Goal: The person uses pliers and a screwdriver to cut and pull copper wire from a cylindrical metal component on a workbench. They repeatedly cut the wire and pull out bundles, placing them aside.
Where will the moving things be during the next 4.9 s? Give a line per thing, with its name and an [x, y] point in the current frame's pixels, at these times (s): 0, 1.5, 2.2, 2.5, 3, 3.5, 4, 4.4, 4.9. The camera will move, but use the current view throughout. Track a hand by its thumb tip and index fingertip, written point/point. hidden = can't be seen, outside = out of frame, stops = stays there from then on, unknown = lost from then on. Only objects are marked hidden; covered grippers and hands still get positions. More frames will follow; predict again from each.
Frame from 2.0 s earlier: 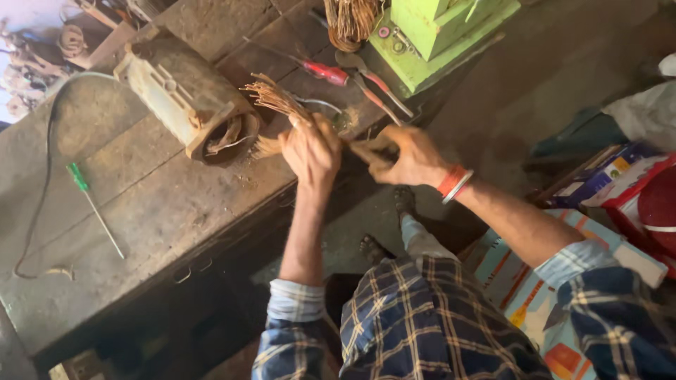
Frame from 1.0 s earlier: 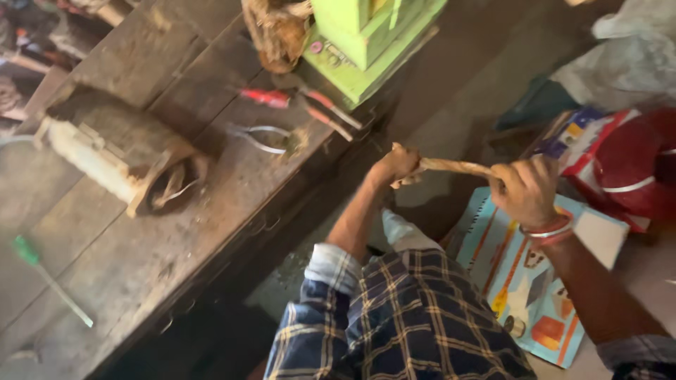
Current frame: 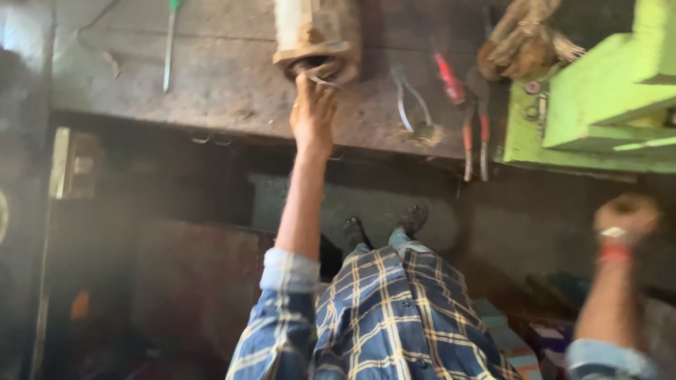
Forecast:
cylindrical metal motor housing: [317, 23] [293, 14] [297, 12] [296, 12] [298, 16] [304, 16] [307, 14] [298, 16] [302, 18]
left hand: [304, 92]/[313, 80] [298, 75]/[291, 72] [309, 84]/[289, 28] [300, 69]/[278, 25] [294, 62]/[282, 33] [305, 66]/[293, 32] [303, 67]/[297, 40] [331, 54]/[317, 13] [314, 10]/outside
right hand: [576, 227]/[583, 224] [308, 77]/[305, 46] [323, 71]/[309, 32] [336, 69]/[313, 33] [315, 62]/[316, 37] [324, 62]/[321, 36] [321, 71]/[327, 33] [295, 96]/[300, 67] [276, 73]/[289, 60]

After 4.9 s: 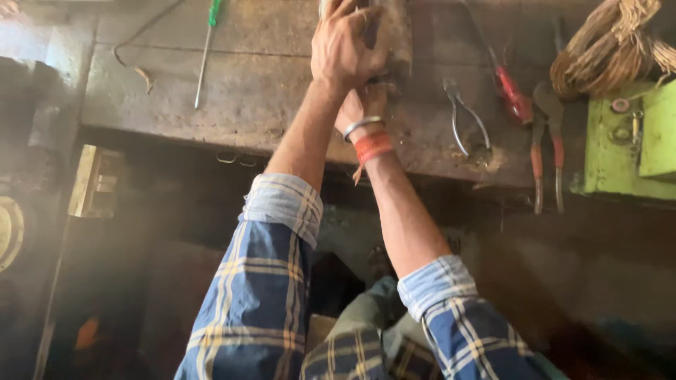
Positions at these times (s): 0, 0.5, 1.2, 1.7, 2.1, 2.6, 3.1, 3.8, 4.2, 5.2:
cylindrical metal motor housing: [368, 30] [378, 20] outside outside outside outside outside [362, 20] [385, 16] [375, 12]
red-handled screwdriver: [506, 87] [506, 87] [523, 62] [483, 122] [398, 31] outside [400, 8] [636, 126] [578, 159] [521, 107]
left hand: [391, 25]/[375, 8] [382, 19]/outside [359, 18]/[360, 12] [366, 28]/[372, 20] [378, 47]/[378, 22] [394, 46]/[376, 31] [387, 28]/[383, 24] [387, 76]/[319, 58] [394, 102]/[345, 95] [361, 100]/[368, 95]
right hand: [323, 87]/[338, 72] [342, 104]/[350, 84] [518, 87]/[538, 74] [573, 108]/[541, 103] outside/[407, 4] outside outside outside [591, 166]/[610, 179] [460, 142]/[458, 135]

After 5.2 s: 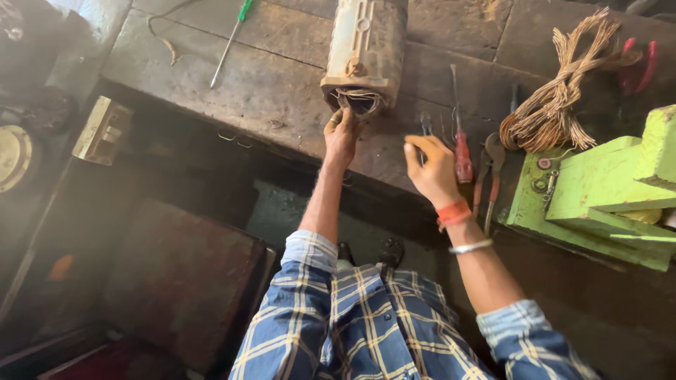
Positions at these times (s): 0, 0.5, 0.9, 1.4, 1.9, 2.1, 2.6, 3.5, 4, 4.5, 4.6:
cylindrical metal motor housing: [365, 44] [365, 44] [369, 38] [375, 43] [374, 47] [373, 48] [376, 52] [369, 54] [378, 37] stops
thin bunch of copper wire strands: hidden hidden hidden hidden hidden hidden hidden [359, 155] [319, 174] [218, 157] [216, 137]
left hand: [346, 107]/[352, 106] [341, 106]/[356, 105] [353, 101]/[364, 105] [359, 102]/[368, 105] [356, 99]/[364, 104] [355, 99]/[362, 102] [356, 98]/[358, 104] [406, 73]/[392, 44] [288, 178]/[295, 178] [228, 179]/[250, 192] [222, 163]/[244, 179]
right hand: [409, 143]/[409, 138] [349, 97]/[352, 90] [356, 91]/[360, 89] [348, 93]/[355, 91] [359, 104]/[361, 87] [352, 103]/[360, 92] [349, 96]/[354, 97] [343, 177]/[347, 189] [316, 229]/[320, 241] [308, 154]/[306, 154] [335, 120]/[335, 114]

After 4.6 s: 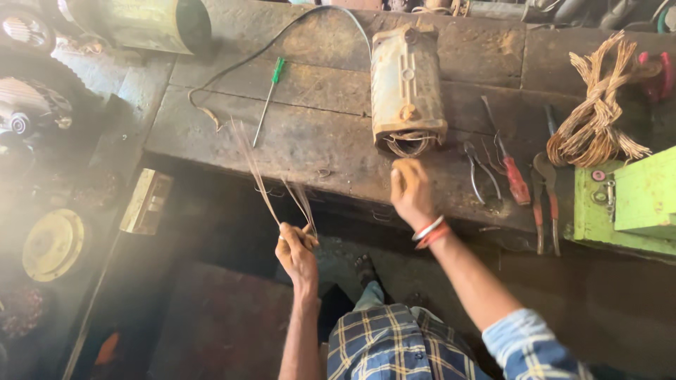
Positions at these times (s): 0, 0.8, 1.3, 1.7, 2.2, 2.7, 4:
cylindrical metal motor housing: [408, 87] [408, 84] [410, 86] [413, 93] [410, 100] [410, 100] [396, 93]
thin bunch of copper wire strands: [277, 201] [348, 123] [363, 123] [369, 128] [349, 193] [271, 194] [361, 120]
left hand: [284, 224]/[305, 238] [381, 142]/[366, 143] [394, 146]/[379, 149] [395, 149]/[378, 153] [340, 228]/[356, 227] [278, 203]/[296, 210] [386, 140]/[373, 145]
right hand: [391, 172]/[390, 166] [404, 137]/[406, 132] [399, 137]/[402, 138] [411, 196]/[416, 209] [391, 260]/[393, 267] [366, 210]/[364, 206] [391, 140]/[390, 136]

